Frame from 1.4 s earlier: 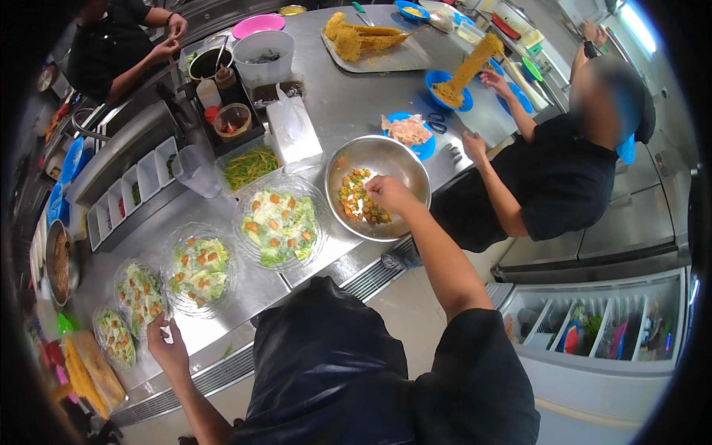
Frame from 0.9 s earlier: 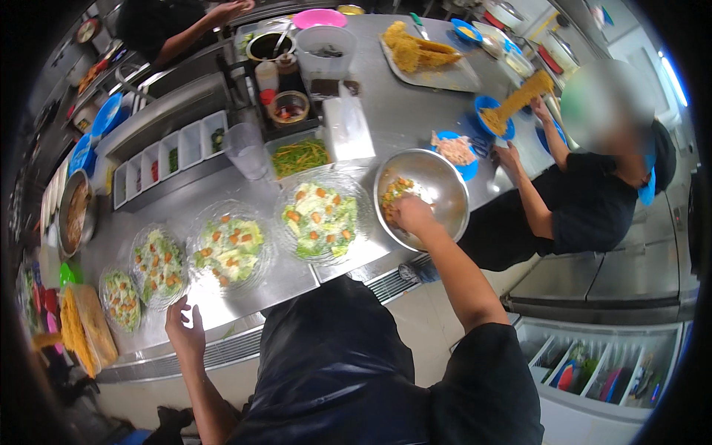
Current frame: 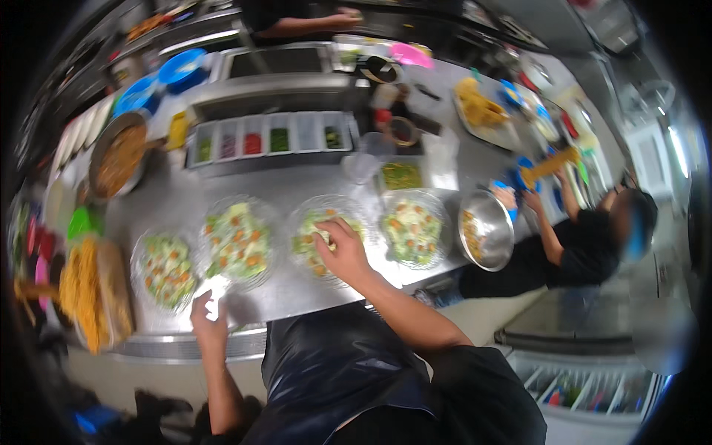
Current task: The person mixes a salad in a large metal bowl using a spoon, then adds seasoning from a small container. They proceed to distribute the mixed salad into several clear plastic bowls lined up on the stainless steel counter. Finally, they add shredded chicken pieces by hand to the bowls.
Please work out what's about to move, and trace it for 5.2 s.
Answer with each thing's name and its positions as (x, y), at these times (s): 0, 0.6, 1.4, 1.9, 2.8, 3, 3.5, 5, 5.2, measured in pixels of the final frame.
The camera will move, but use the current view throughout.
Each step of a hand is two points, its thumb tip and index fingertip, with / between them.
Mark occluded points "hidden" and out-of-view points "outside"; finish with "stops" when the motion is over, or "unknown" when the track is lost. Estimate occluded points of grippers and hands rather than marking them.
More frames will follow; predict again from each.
metal mixing bowl with croutons: (486, 230) (486, 231) (481, 150) stops
blue plate of chicken: (504, 200) (504, 200) (504, 200) (503, 200) (493, 214) (491, 221) stops
chicken slice: hidden hidden hidden hidden (495, 185) (494, 191) (448, 194) (413, 226) (411, 226)
chicken slice: hidden hidden hidden hidden hidden (492, 210) (504, 214) (427, 219) (425, 216)
left hand: (221, 305)/(211, 293) (549, 316)/(577, 292) (511, 196)/(514, 188) (500, 205)/(500, 190) (499, 186)/(491, 183) (498, 192)/(487, 188) (447, 213)/(440, 192) (411, 238)/(408, 220) (408, 235)/(404, 222)
right hand: (316, 236)/(318, 230) (473, 262)/(467, 268) (493, 166)/(496, 170) (512, 213)/(512, 218) (498, 221)/(506, 209) (489, 218)/(491, 203) (502, 218)/(501, 210) (428, 229)/(425, 214) (426, 228)/(425, 214)

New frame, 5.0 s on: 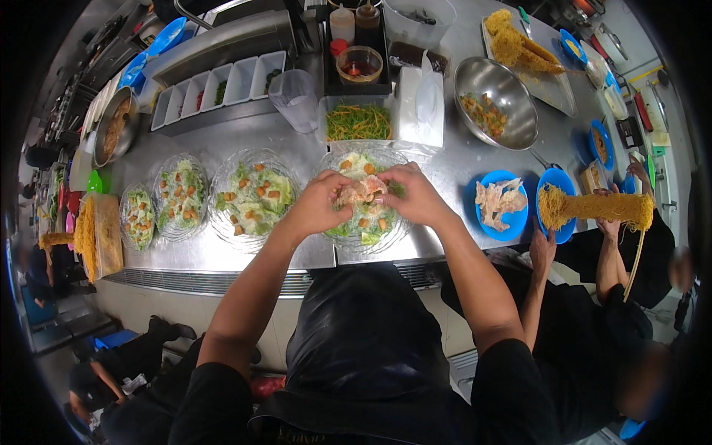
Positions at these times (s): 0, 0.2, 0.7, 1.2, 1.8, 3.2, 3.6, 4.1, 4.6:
small chicken piece: hidden hidden hidden hidden (502, 208) (525, 231) (519, 234) (509, 243) (503, 221)
long chicken slice: hidden hidden hidden hidden (494, 200) (516, 199) (501, 190) (516, 190) (463, 177)
left hand: (350, 208)/(351, 184) (347, 204)/(346, 186) (349, 208)/(342, 187) (347, 210)/(341, 186) (486, 207)/(491, 184) (514, 187)/(511, 183) (495, 181)/(496, 167) (509, 180)/(512, 172) (453, 170)/(455, 156)
right hand: (379, 200)/(381, 178) (377, 198)/(380, 179) (377, 201)/(380, 180) (388, 202)/(395, 179) (506, 210)/(515, 203) (524, 235)/(523, 235) (521, 239)/(520, 238) (514, 247)/(511, 243) (513, 226)/(510, 220)

